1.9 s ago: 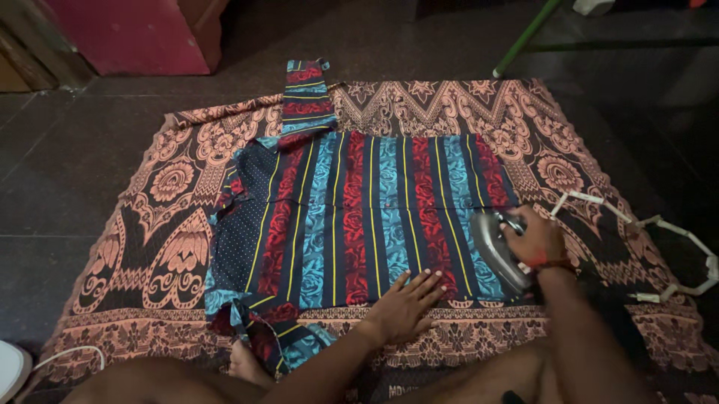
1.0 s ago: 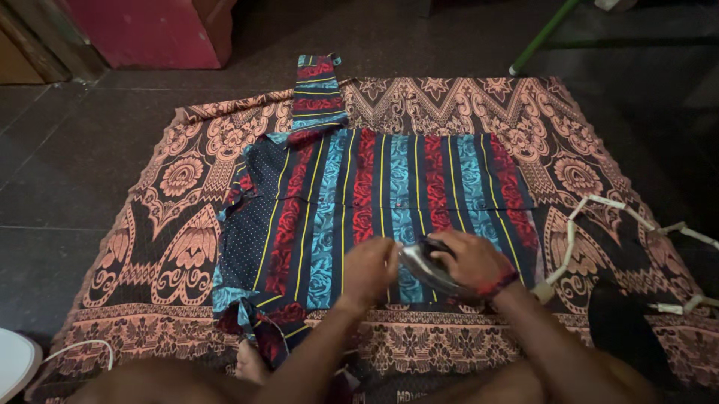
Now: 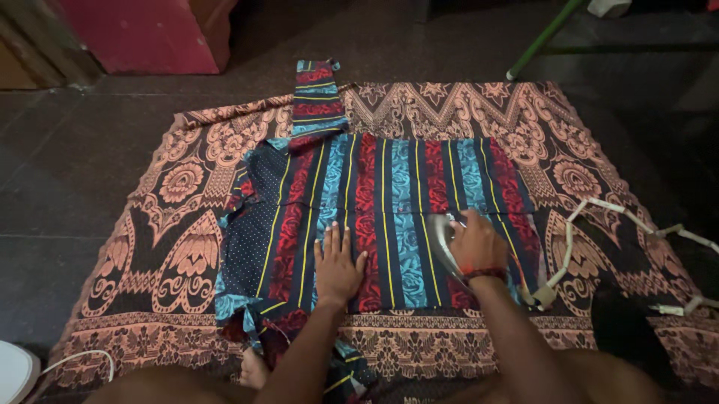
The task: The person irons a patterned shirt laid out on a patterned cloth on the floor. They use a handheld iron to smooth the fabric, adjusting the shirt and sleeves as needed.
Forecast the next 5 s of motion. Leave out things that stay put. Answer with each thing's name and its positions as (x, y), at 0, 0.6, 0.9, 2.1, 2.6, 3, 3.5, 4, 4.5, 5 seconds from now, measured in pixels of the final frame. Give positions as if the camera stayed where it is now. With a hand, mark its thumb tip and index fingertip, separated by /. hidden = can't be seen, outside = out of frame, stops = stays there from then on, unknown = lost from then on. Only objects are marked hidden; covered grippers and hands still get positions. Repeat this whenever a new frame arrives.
black and silver clothes iron: (453, 247) (472, 257) (490, 252) (429, 269) (416, 257) (397, 272) (367, 270) (339, 261) (309, 261) (288, 260)
left hand: (365, 252)/(344, 227) (360, 254)/(343, 229) (364, 270)/(349, 235) (333, 305)/(309, 240) (263, 294)/(256, 248) (249, 252)/(235, 236) (230, 247)/(234, 241) (229, 243)/(231, 242) (228, 267)/(227, 262) (233, 262)/(232, 264)
right hand: (454, 220)/(466, 212) (474, 233)/(484, 224) (496, 221)/(510, 218) (417, 251)/(425, 243) (412, 233)/(426, 227) (391, 247)/(399, 245) (355, 254)/(362, 246) (330, 247)/(339, 239) (298, 248)/(307, 238) (275, 245)/(286, 235)

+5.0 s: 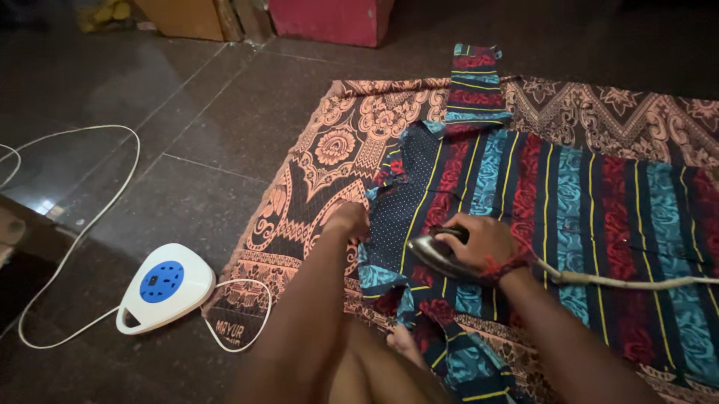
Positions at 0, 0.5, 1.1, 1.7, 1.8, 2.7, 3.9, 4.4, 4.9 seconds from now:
black and silver clothes iron: (446, 255) (432, 250) (425, 232) (407, 236) (407, 244) (436, 268) (643, 309) outside outside
navy, red and blue striped shirt: (539, 230) (535, 229) (536, 217) (527, 218) (538, 212) (539, 221) (537, 238) stops
left hand: (368, 237)/(365, 239) (372, 216)/(373, 195) (358, 210)/(358, 209) (363, 211)/(364, 225) (364, 208)/(365, 222) (362, 213)/(355, 222) (423, 257)/(424, 217) (419, 257)/(421, 220) (411, 237)/(408, 204)
right hand: (437, 237)/(447, 229) (424, 228)/(435, 224) (421, 208)/(433, 205) (399, 213)/(410, 206) (397, 228)/(406, 219) (424, 246)/(435, 237) (658, 280)/(686, 278) outside outside

